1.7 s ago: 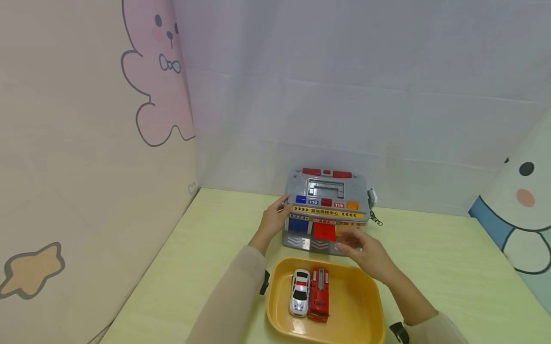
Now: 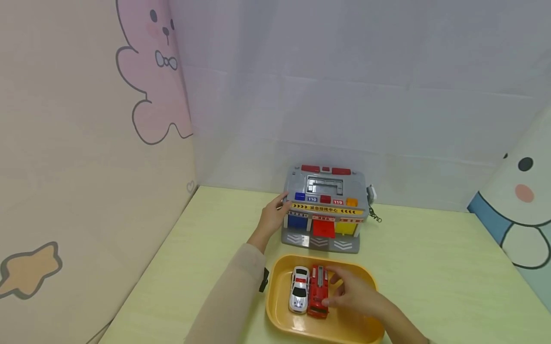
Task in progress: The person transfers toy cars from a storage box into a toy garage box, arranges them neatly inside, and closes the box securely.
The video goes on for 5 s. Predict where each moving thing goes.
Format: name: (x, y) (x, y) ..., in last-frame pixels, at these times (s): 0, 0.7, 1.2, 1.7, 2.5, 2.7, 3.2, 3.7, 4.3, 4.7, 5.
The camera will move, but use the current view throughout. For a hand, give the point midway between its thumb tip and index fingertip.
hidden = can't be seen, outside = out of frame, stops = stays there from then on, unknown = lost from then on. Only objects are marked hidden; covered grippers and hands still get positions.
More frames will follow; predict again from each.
red toy fire truck: (319, 290) (319, 291) (319, 291) (320, 292) (326, 291) (330, 289) (335, 285) (345, 274) (351, 260) (354, 253) (354, 249)
right hand: (321, 286) (317, 287) (317, 288) (318, 288) (325, 287) (328, 285) (333, 279) (344, 268) (350, 254) (355, 246) (354, 243)

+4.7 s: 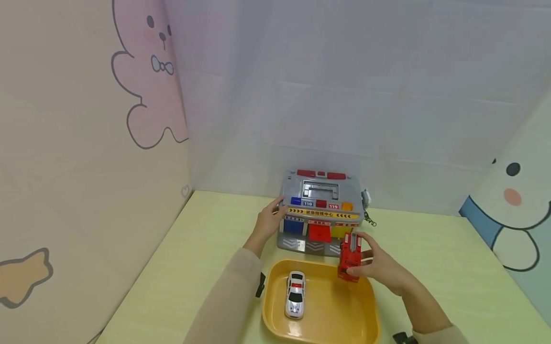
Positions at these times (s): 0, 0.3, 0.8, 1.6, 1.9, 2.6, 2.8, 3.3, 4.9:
red toy fire truck: (350, 257) (350, 253) (349, 251) (353, 251) (354, 250) (351, 249) (349, 249) (344, 250) (329, 250)
right hand: (350, 250) (350, 246) (349, 243) (352, 244) (354, 243) (351, 241) (349, 242) (344, 245) (326, 245)

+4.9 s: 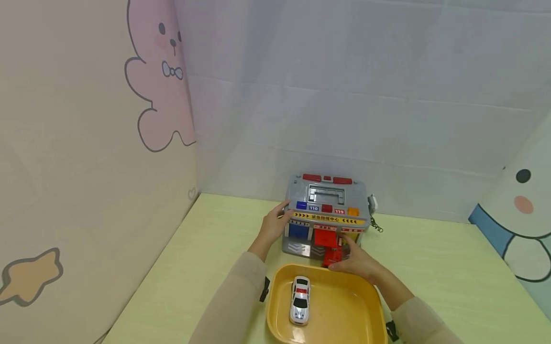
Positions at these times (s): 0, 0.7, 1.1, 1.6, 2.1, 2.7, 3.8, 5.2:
red toy fire truck: (334, 255) (326, 256) (324, 255) (322, 254) (321, 253) (321, 252) hidden hidden
right hand: (331, 250) (326, 249) (324, 249) (324, 246) (325, 247) (325, 252) (328, 253) (337, 237)

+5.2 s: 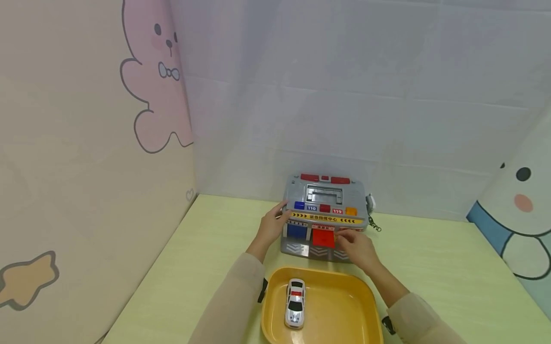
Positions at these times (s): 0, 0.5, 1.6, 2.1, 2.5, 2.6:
right hand: (336, 237) (333, 231) (326, 229) stops

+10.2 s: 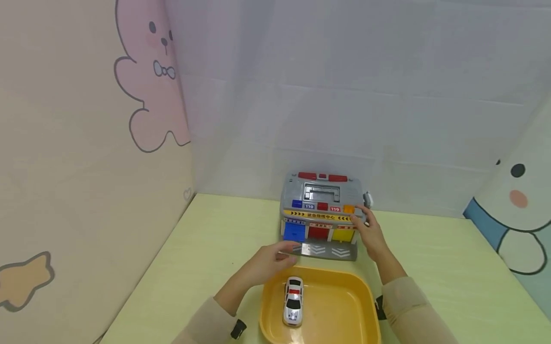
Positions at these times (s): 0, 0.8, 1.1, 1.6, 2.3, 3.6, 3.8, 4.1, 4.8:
white toy police car: (294, 301) (294, 301) (293, 301) (294, 301) (294, 303) (297, 310) (297, 313) (297, 311) (299, 302)
left hand: (298, 252) (300, 293) (298, 299) (297, 300) (295, 299) (299, 303) (301, 305) (302, 303) (304, 292)

